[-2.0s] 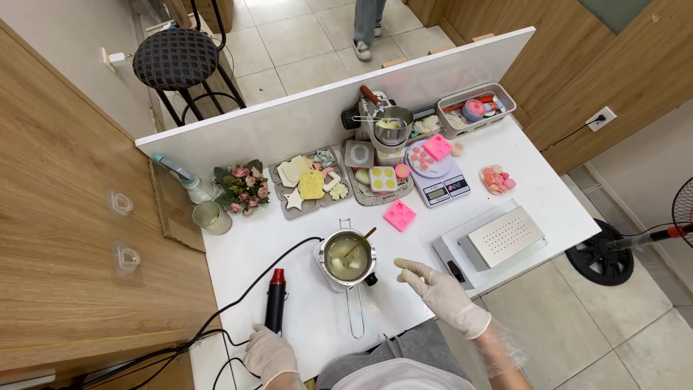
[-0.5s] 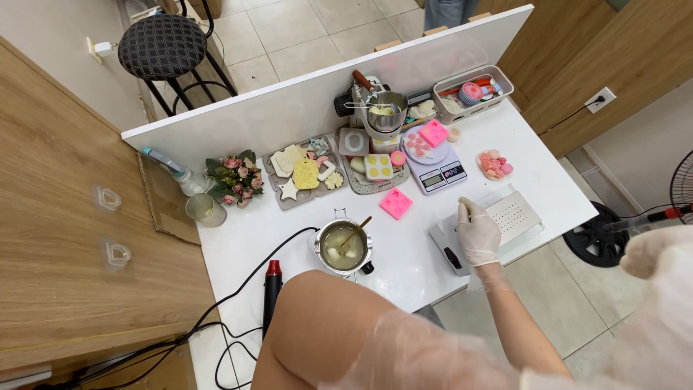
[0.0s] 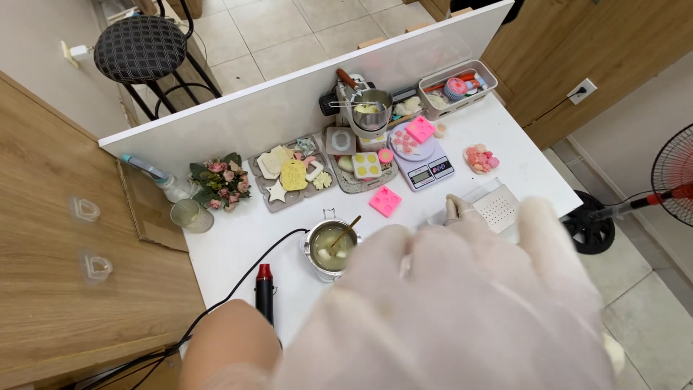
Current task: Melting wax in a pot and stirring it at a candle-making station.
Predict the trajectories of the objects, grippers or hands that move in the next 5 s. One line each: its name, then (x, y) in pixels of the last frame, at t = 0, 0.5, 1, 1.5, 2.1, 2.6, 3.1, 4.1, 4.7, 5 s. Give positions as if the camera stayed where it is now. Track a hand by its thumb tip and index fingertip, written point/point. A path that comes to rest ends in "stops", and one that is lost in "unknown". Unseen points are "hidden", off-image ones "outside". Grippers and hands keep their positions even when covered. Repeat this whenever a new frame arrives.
gold stirring spoon: (344, 232) (344, 232) (344, 232) (344, 232) (345, 238) (336, 239) (336, 240) (346, 249) (342, 237) (348, 250)
left hand: (351, 43)/(350, 32) (419, 62)/(413, 25) (310, 313)/(299, 306) (314, 287)/(340, 284) (332, 280)/(353, 281) (336, 295)/(354, 299) (325, 292)/(351, 297) (320, 289)/(345, 294) stops

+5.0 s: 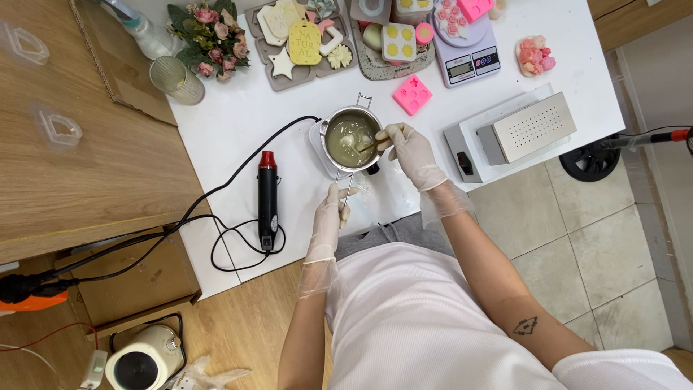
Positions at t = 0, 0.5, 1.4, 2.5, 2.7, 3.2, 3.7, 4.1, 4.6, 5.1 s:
gold stirring spoon: (371, 145) (373, 147) (365, 147) (364, 134) (363, 133) (371, 127) (370, 129) (366, 129) (370, 134) (369, 138)
left hand: (332, 185)/(357, 193) (333, 184)/(356, 192) (329, 182)/(352, 190) (325, 176)/(339, 184) (326, 176)/(339, 184) (324, 175)/(336, 185) (325, 176)/(336, 188) stops
right hand: (390, 127)/(383, 136) (392, 127)/(384, 136) (387, 129)/(379, 137) (367, 128)/(368, 130) (365, 126)/(367, 127) (377, 122)/(378, 123) (377, 121)/(376, 120) (373, 125)/(368, 123) (376, 120)/(380, 125) (379, 125)/(379, 131)

